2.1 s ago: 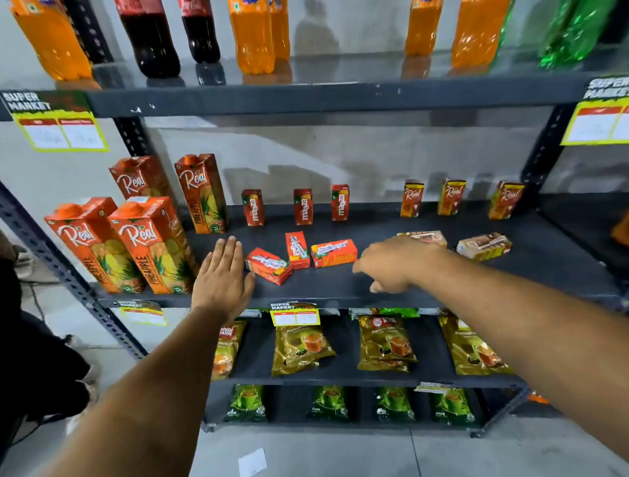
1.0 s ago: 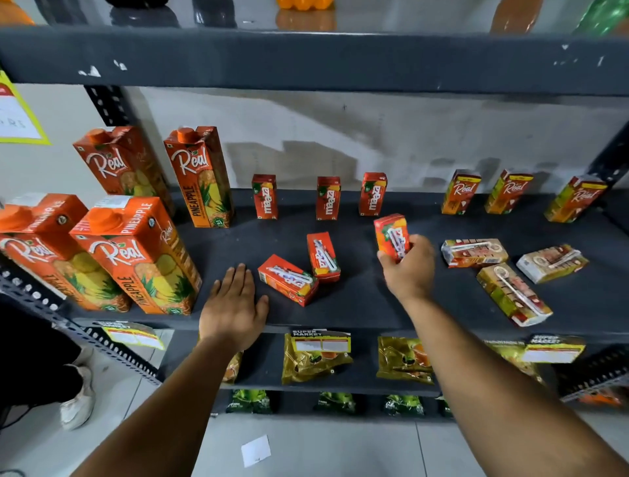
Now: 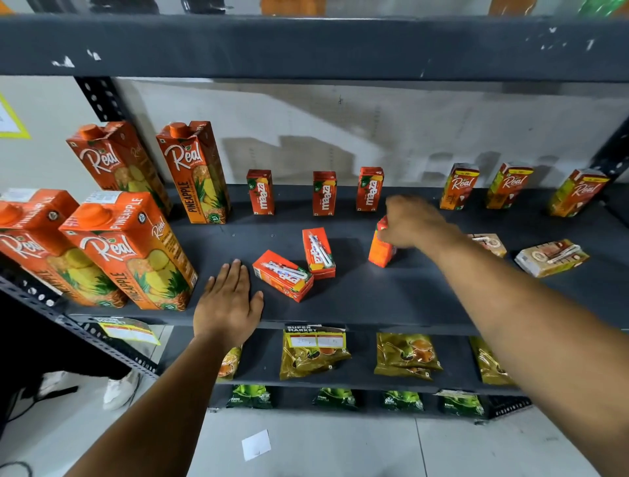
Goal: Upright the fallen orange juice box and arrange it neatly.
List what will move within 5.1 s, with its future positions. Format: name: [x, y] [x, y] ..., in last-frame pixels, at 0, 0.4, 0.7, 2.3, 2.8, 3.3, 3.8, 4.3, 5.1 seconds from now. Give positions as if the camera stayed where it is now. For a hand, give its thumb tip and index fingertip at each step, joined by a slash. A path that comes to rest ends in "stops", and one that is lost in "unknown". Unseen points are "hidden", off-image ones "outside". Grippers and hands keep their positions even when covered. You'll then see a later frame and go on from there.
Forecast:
small orange Maaza juice box: [318, 252] [318, 252] [318, 252] [332, 241] [329, 245] [329, 239] stops
small orange Maaza juice box: [283, 274] [283, 274] [283, 274] [283, 274] [283, 274] [281, 273] [278, 253] [277, 248] [278, 242]
left hand: [257, 289]/[240, 263] [257, 289]/[240, 263] [257, 290]/[239, 264] [258, 290]/[239, 265] [258, 290]/[240, 264] [254, 291]/[240, 263] [252, 291]/[240, 264] [251, 290]/[239, 262] [411, 325]/[398, 295]
right hand: [386, 233]/[393, 221] [386, 239]/[365, 231] [380, 245]/[345, 207] [334, 231]/[329, 217] [295, 218]/[324, 203] [285, 297]/[300, 276] [286, 224]/[267, 227] [263, 236]/[281, 210] [525, 237]/[525, 206]

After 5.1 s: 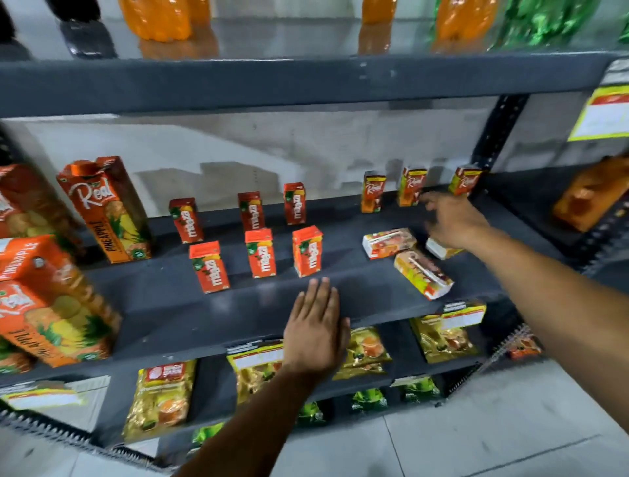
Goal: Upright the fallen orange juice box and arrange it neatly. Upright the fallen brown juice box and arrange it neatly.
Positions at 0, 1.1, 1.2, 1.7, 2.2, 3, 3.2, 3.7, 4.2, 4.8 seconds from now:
small brown Real juice box: [443, 247] [458, 237] [460, 232] [469, 228] [469, 220] [480, 215] stops
small brown Real juice box: [424, 273] [424, 273] [424, 273] [424, 273] [424, 273] [427, 268] [424, 268] [513, 239] [499, 218] [501, 219]
left hand: [344, 320]/[331, 296] [391, 291]/[364, 268] stops
right hand: [424, 225]/[421, 200] [472, 238]/[452, 223] [472, 229]/[451, 217] [472, 212]/[445, 208] [460, 213]/[471, 205] [423, 287]/[438, 269] [420, 287]/[432, 273] [531, 248]/[521, 233] [501, 212]/[481, 201] [513, 202]/[479, 199]

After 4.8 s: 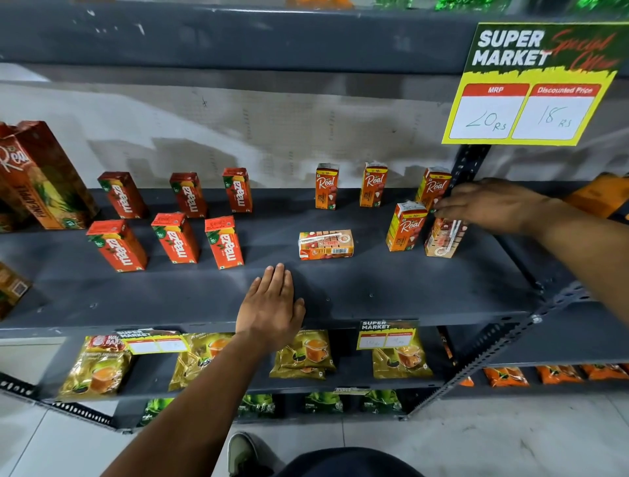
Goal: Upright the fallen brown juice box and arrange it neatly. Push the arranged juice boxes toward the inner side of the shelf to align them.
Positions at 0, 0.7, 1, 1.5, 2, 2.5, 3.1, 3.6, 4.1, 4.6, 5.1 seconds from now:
small brown Real juice box: [406, 226] [406, 226] [406, 226] [406, 226] [406, 226] [406, 226] [406, 226] [406, 226] [406, 226] [404, 221] [408, 264]
small brown Real juice box: [446, 234] [438, 230] [430, 228] [430, 228] [430, 228] [430, 228] [430, 228] [430, 228] [439, 225] [430, 225] [439, 263]
small brown Real juice box: [325, 244] [325, 244] [325, 244] [317, 243] [351, 229] [346, 232] [352, 234] [353, 228] [357, 228] [375, 224] [373, 264]
left hand: [301, 297]/[287, 268] [300, 296]/[286, 267] [301, 295]/[287, 266] [300, 296]/[287, 265] [299, 296]/[286, 266] [300, 295]/[286, 266] [300, 296]/[285, 267] [303, 294]/[285, 264] [362, 255]/[354, 230] [396, 250]/[375, 231] [394, 296]/[375, 266]
right hand: [468, 216]/[432, 208] [426, 235]/[460, 210] [386, 285]/[392, 274] [334, 255]/[322, 226] [333, 243]/[360, 233] [326, 208]/[360, 208] [363, 221]/[341, 215] [449, 228]/[465, 182] [424, 252]/[426, 230] [411, 258]/[413, 227] [408, 297]/[415, 268]

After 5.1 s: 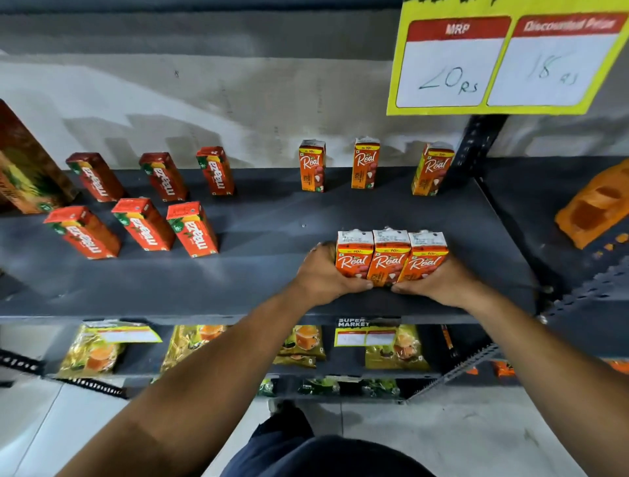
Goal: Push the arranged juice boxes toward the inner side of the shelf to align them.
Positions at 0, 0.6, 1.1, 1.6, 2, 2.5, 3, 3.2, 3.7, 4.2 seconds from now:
small orange Maaza juice box: [193, 229] [193, 229] [193, 229] [193, 229] [204, 229] [177, 224] [160, 254] [156, 273] stops
small orange Maaza juice box: [143, 224] [143, 224] [143, 224] [143, 224] [143, 224] [144, 223] [123, 255] [115, 275] [109, 277] [109, 276]
small orange Maaza juice box: [84, 232] [84, 232] [84, 232] [84, 232] [90, 233] [131, 223] [108, 256] [98, 273] [90, 274] [89, 273]
small brown Real juice box: [388, 258] [390, 270] stops
small brown Real juice box: [424, 258] [428, 270] [427, 272] [427, 272] hidden hidden hidden hidden hidden hidden
small brown Real juice box: [354, 256] [354, 268] [356, 274] stops
left hand: [375, 292]/[358, 257] [372, 301]/[350, 265] [364, 316]/[331, 239] [99, 263]/[36, 243] [113, 262]/[91, 226] [140, 248]/[139, 216] [119, 286]/[120, 254] [113, 307]/[115, 272] [101, 311]/[114, 276] [106, 312]/[114, 273]
right hand: [392, 292]/[401, 260] [395, 304]/[399, 273] [416, 325]/[446, 235] [270, 350]/[269, 315] [191, 259]/[207, 226] [169, 254]/[164, 228] [141, 292]/[148, 261] [136, 311]/[139, 282] [130, 314]/[144, 281] [127, 319]/[140, 278]

